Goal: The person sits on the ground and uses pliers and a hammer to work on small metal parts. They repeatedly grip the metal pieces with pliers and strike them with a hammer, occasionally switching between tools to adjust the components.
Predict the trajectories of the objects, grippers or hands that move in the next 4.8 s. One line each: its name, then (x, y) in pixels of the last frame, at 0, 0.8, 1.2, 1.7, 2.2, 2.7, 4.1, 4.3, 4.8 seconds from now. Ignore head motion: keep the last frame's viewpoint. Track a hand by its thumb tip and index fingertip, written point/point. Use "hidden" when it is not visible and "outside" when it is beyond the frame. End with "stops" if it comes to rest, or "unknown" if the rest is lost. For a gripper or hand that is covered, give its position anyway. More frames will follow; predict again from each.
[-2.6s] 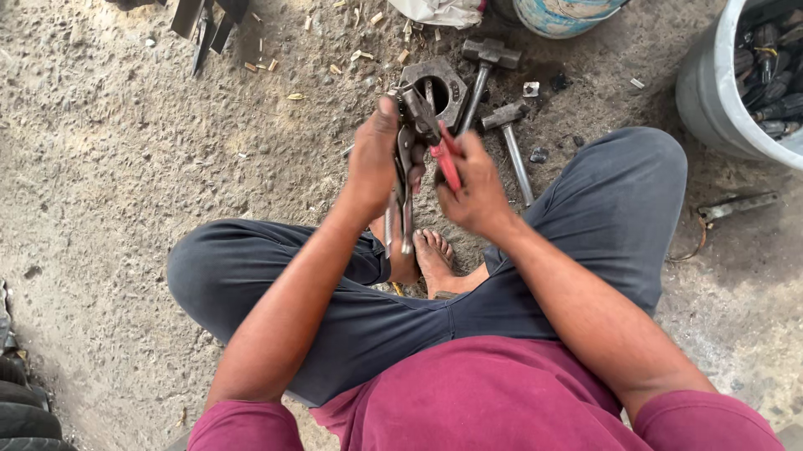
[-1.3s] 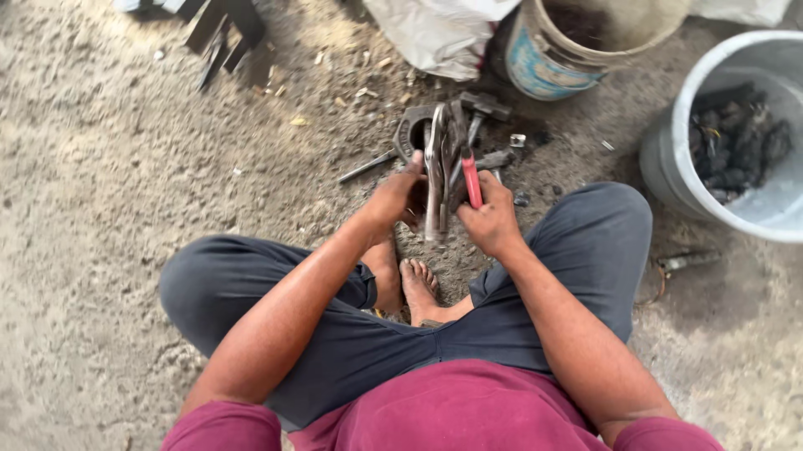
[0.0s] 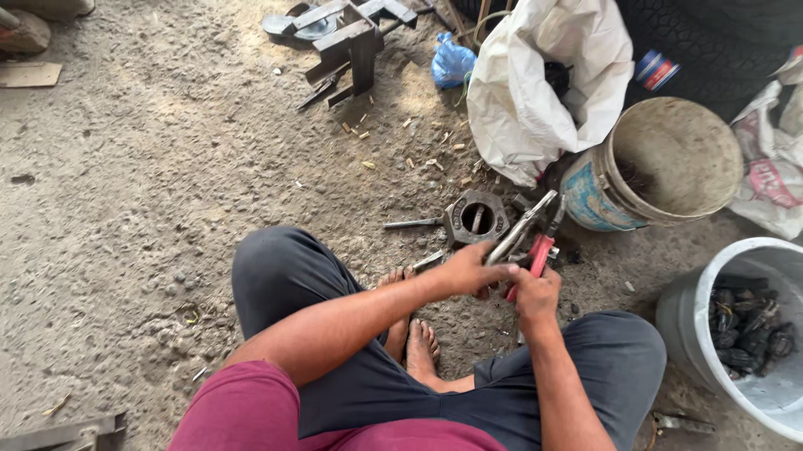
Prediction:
silver locking pliers: (517, 233) (509, 231) (526, 176) (514, 220) (486, 183) (483, 244) hidden hidden (517, 236)
red-handled pliers: (542, 248) (531, 252) (480, 270) (541, 251) (489, 280) (528, 255) hidden hidden hidden
left hand: (515, 269)/(506, 258) (498, 242)/(497, 244) (506, 208)/(508, 153) (487, 258)/(489, 215) (488, 192)/(472, 138) (495, 220)/(481, 221) (531, 245)/(507, 248) (538, 243)/(513, 241) (543, 197)/(530, 204)
right hand: (515, 272)/(514, 274) (510, 279)/(503, 274) (473, 304)/(468, 298) (521, 280)/(511, 277) (484, 317)/(478, 312) (518, 290)/(511, 292) (472, 262)/(466, 255) (488, 253)/(483, 248) (501, 249)/(496, 246)

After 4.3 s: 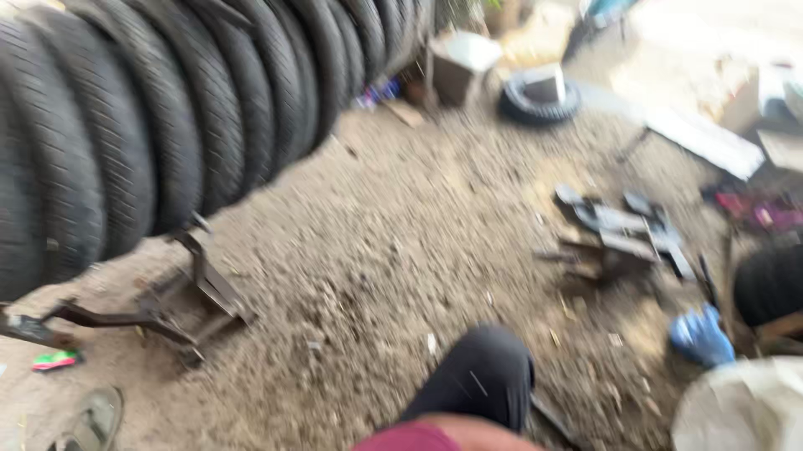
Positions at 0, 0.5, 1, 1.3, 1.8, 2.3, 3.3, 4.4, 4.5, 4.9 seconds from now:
silver locking pliers: hidden (647, 433) (626, 380) (649, 380) (616, 381) (616, 359) (604, 363) (605, 364) (609, 364) (590, 365)
red-handled pliers: hidden hidden (601, 449) (633, 448) outside (627, 449) (589, 448) (603, 448) outside (587, 447)
left hand: outside/(617, 436) (710, 421)/(679, 417) (696, 405)/(703, 366) (670, 369)/(648, 367) (587, 385)/(618, 368) (612, 379)/(629, 372) (633, 390)/(618, 374) (615, 387)/(603, 372) (615, 387)/(618, 374) (597, 381)/(614, 376)
right hand: (592, 423)/(590, 414) (606, 431)/(601, 424) outside outside outside outside/(594, 439) outside outside/(591, 447) outside/(584, 450) outside/(564, 448)

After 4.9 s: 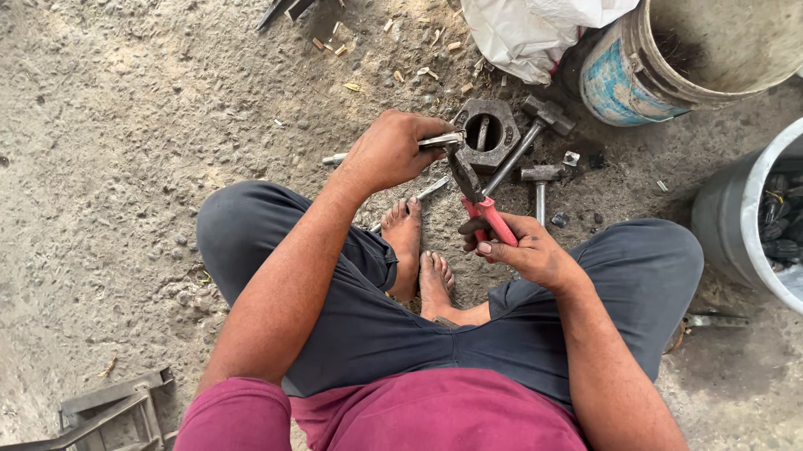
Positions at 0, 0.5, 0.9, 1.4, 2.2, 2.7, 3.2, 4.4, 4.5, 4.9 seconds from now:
silver locking pliers: (427, 144) (425, 144) (431, 135) (447, 128) (437, 142) (435, 139) (436, 148) (443, 151) (440, 153) (443, 134)
red-handled pliers: (481, 208) (484, 204) (476, 202) (508, 169) (487, 214) (495, 204) (482, 217) (492, 222) (491, 220) (495, 179)
left hand: (442, 153)/(452, 132) (445, 156)/(456, 133) (445, 148)/(446, 135) (448, 150)/(438, 139) (448, 157)/(448, 145) (445, 152)/(439, 137) (453, 162)/(449, 147) (460, 167)/(454, 154) (455, 166)/(452, 154) (443, 155)/(431, 148)
right hand: (482, 250)/(469, 224) (483, 246)/(471, 224) (464, 247)/(463, 241) (507, 201)/(518, 182) (490, 260)/(468, 247) (483, 242)/(477, 202) (493, 262)/(463, 241) (515, 264)/(474, 248) (511, 263)/(478, 251) (498, 214)/(499, 186)

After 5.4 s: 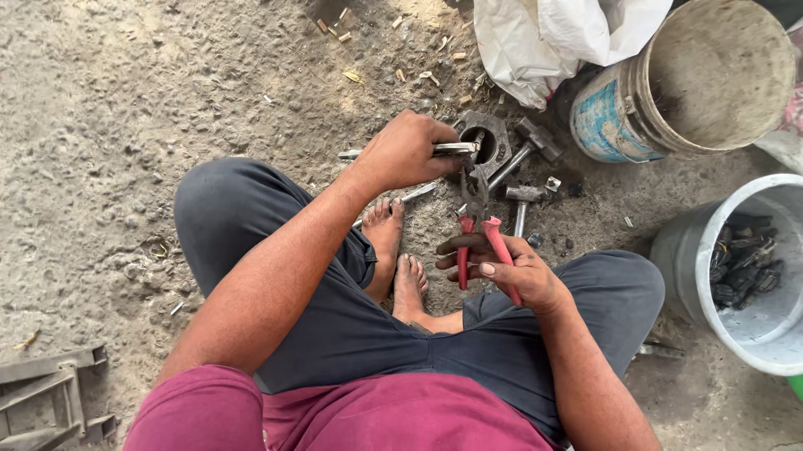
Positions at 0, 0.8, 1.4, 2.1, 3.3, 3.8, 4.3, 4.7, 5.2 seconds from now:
silver locking pliers: (439, 149) (439, 140) (439, 150) (440, 151) (437, 150) (440, 153) (430, 139) (388, 167) (379, 179)
red-handled pliers: (479, 225) (485, 218) (485, 210) (483, 226) (478, 223) (482, 227) (478, 214) (429, 219) (429, 219)
left hand: (455, 167)/(453, 154) (444, 159)/(436, 145) (441, 160)/(436, 152) (451, 169)/(450, 155) (443, 170)/(441, 155) (444, 171)/(449, 154) (420, 148)/(422, 139) (444, 186)/(451, 179) (440, 191)/(447, 183)
right hand: (486, 271)/(455, 241) (470, 252)/(471, 223) (477, 245)/(479, 224) (494, 261)/(461, 248) (485, 264)/(460, 234) (496, 260)/(464, 250) (485, 222)/(493, 206) (478, 201)/(459, 197) (468, 200)/(456, 200)

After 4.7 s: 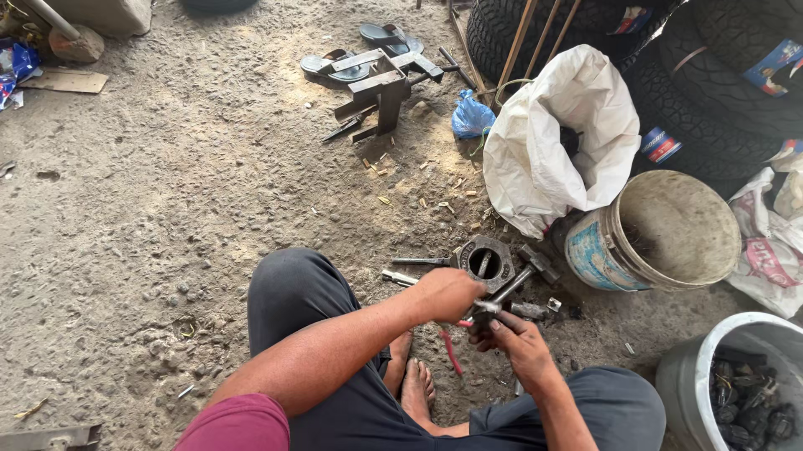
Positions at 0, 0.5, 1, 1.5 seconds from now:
silver locking pliers: (420, 284) (411, 293) (484, 288) (480, 288)
right hand: (494, 322)/(478, 317) (485, 321)/(475, 320) (502, 295)/(499, 288) (502, 303)/(504, 293)

